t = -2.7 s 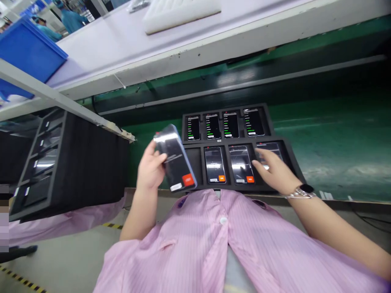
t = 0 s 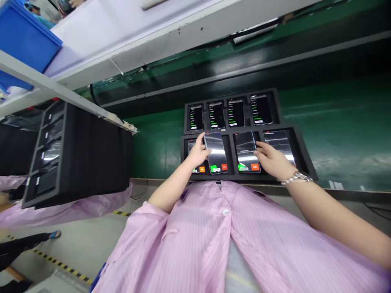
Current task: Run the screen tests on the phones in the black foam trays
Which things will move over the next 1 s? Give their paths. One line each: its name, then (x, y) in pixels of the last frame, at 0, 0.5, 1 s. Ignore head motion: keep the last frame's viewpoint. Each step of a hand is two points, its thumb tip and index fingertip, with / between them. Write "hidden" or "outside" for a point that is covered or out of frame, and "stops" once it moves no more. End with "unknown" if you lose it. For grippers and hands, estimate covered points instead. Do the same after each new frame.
left hand: (214, 149)/(204, 133) (213, 176)/(215, 169) (195, 178)/(193, 168)
right hand: (253, 151)/(252, 143) (245, 181)/(242, 170) (267, 183)/(276, 164)

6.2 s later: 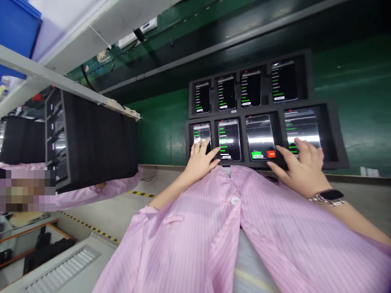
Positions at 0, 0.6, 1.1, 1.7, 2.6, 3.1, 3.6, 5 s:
left hand: (218, 160)/(218, 149) (224, 147)/(221, 135) (222, 155)/(218, 139) (226, 157)/(221, 140) (224, 154)/(223, 141) (202, 157)/(194, 146) (203, 158)/(195, 146) (202, 148)/(195, 139)
right hand: (268, 161)/(276, 148) (265, 144)/(273, 134) (265, 153)/(267, 144) (255, 155)/(263, 138) (247, 148)/(256, 132) (285, 164)/(300, 145) (284, 150)/(301, 134) (287, 146)/(299, 135)

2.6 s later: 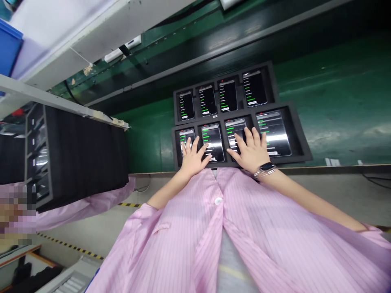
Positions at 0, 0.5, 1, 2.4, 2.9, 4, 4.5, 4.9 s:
left hand: (209, 156)/(207, 144) (189, 160)/(181, 151) (190, 161)/(182, 151) (189, 152)/(182, 144) (190, 119)/(186, 112) (187, 157)/(181, 146) stops
right hand: (228, 149)/(234, 134) (261, 161)/(271, 143) (259, 148)/(271, 133) (261, 144)/(271, 134) (258, 101)/(269, 90) (271, 150)/(277, 139) (242, 156)/(243, 143) (220, 157)/(219, 143)

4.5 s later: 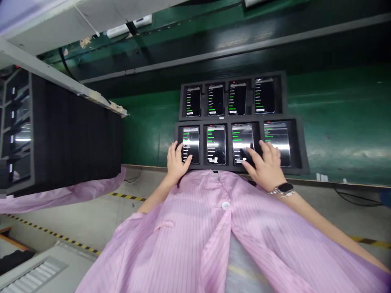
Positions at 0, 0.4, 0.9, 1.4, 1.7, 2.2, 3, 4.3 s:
black foam tray: (239, 145) (239, 145) (239, 145) (239, 145) (246, 138) (238, 145) stops
light blue smartphone: (191, 145) (191, 145) (191, 145) (191, 145) (189, 136) (190, 144) stops
light blue smartphone: (216, 144) (216, 144) (216, 144) (216, 144) (218, 136) (215, 144) stops
light blue smartphone: (243, 144) (243, 144) (243, 144) (243, 144) (250, 136) (242, 144) stops
light blue smartphone: (277, 144) (277, 144) (277, 144) (277, 144) (292, 136) (277, 144) stops
left hand: (190, 155)/(182, 144) (190, 155)/(182, 144) (190, 155)/(184, 144) (183, 161)/(170, 148) (168, 151)/(161, 137) (187, 169)/(180, 155) (204, 168)/(206, 158) (209, 161)/(207, 147)
right hand: (244, 161)/(247, 149) (223, 160)/(223, 146) (227, 153)/(230, 140) (297, 159)/(317, 156) (338, 149)/(357, 142) (281, 161)/(309, 154) (253, 177)/(262, 159) (255, 170)/(266, 155)

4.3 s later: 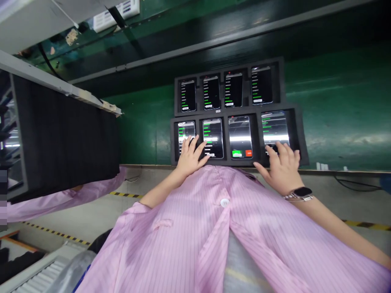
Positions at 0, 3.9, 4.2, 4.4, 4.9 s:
black foam tray: (236, 137) (253, 120) (238, 133) stops
light blue smartphone: (187, 139) (182, 126) (188, 133) stops
light blue smartphone: (213, 138) (215, 124) (215, 132) stops
light blue smartphone: (241, 137) (254, 122) (243, 132) stops
light blue smartphone: (276, 134) (321, 120) (282, 131) (277, 132) (276, 131)
left hand: (208, 156)/(205, 142) (169, 153)/(159, 137) (174, 156)/(168, 142) (175, 156)/(174, 144) (205, 159)/(206, 150)

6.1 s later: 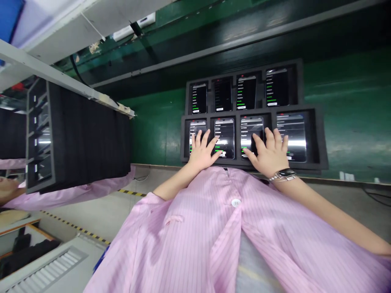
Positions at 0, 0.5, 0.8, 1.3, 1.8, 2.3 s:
left hand: (221, 152)/(217, 137) (216, 149)/(211, 133) (195, 147)/(185, 136) (195, 148)/(189, 137) (229, 158)/(229, 145) (228, 157)/(229, 146)
right hand: (245, 149)/(255, 134) (281, 145)/(300, 132) (278, 144)/(310, 129) (278, 145)/(305, 131) (257, 159)/(267, 142) (255, 159)/(264, 143)

